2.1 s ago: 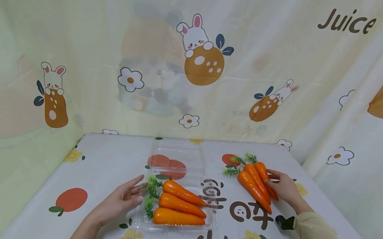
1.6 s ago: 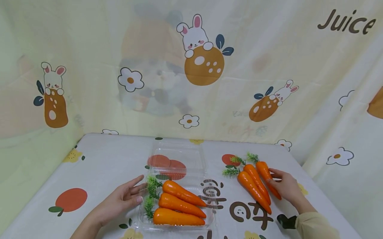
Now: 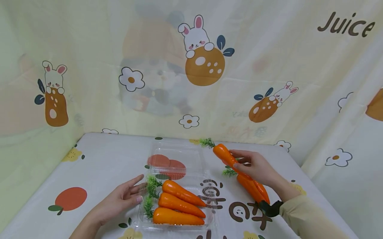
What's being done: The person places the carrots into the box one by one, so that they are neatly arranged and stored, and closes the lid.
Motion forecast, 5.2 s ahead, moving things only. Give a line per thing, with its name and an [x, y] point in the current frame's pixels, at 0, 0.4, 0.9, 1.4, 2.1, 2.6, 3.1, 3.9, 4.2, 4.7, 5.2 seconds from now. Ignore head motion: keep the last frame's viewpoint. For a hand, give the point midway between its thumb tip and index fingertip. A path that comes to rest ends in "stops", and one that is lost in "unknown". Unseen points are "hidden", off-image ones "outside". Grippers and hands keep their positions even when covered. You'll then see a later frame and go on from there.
orange toy carrot: [229, 159] [211, 164] [197, 171] [186, 178] [181, 180] [180, 179] [182, 182] stops
right hand: [235, 158] [219, 162] [205, 169] [195, 176] [190, 177] [189, 177] [190, 179] [195, 175] [201, 169] [221, 161] [247, 161]

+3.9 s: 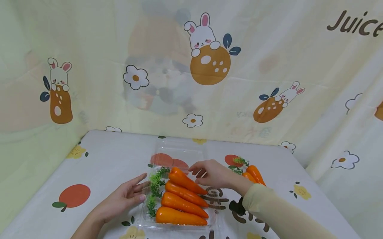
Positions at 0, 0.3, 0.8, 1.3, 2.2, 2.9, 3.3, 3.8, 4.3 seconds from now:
orange toy carrot: [256, 175] [256, 175] [256, 175] [256, 175] [256, 175] [256, 175] [258, 179] [258, 179] [261, 181]
right hand: [199, 175] [205, 169] [225, 161] [251, 161] [267, 170] [264, 175] stops

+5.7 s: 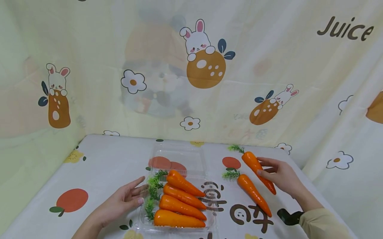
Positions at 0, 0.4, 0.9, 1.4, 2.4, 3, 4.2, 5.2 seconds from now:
orange toy carrot: [258, 170] [244, 169] [225, 172] [206, 180] [184, 193] [182, 195] stops
right hand: [260, 164] [246, 164] [229, 168] [210, 176] [191, 188] [188, 190] [190, 191] [228, 173]

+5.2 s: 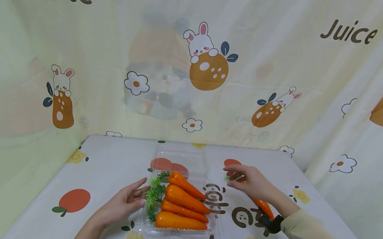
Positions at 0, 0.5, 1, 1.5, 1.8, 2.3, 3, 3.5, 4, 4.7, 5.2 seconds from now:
orange toy carrot: [260, 202] [260, 202] [260, 202] [260, 202] [260, 202] [255, 195] [256, 195] [259, 192] [257, 183] [228, 178] [201, 187]
right hand: [230, 175] [253, 173] [262, 177] [259, 184] [258, 185] [255, 186] [255, 186] [258, 183] [257, 175] [230, 172] [205, 183]

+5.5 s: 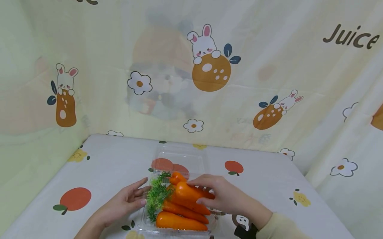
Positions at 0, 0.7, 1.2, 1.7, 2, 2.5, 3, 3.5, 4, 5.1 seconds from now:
orange toy carrot: [193, 197] [184, 207] [183, 211] stops
right hand: [197, 190] [187, 203] [186, 208] [188, 209] [189, 209] [194, 205] [210, 197] [227, 189] [229, 181] [216, 172]

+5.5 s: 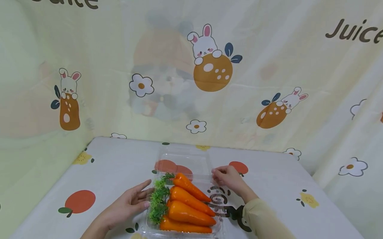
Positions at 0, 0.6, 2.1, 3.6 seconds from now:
clear plastic box lid: [184, 162] [184, 160] [189, 153] [189, 173]
left hand: [160, 187] [160, 187] [160, 187] [156, 176]
right hand: [218, 170] [218, 168] [225, 171] [230, 187]

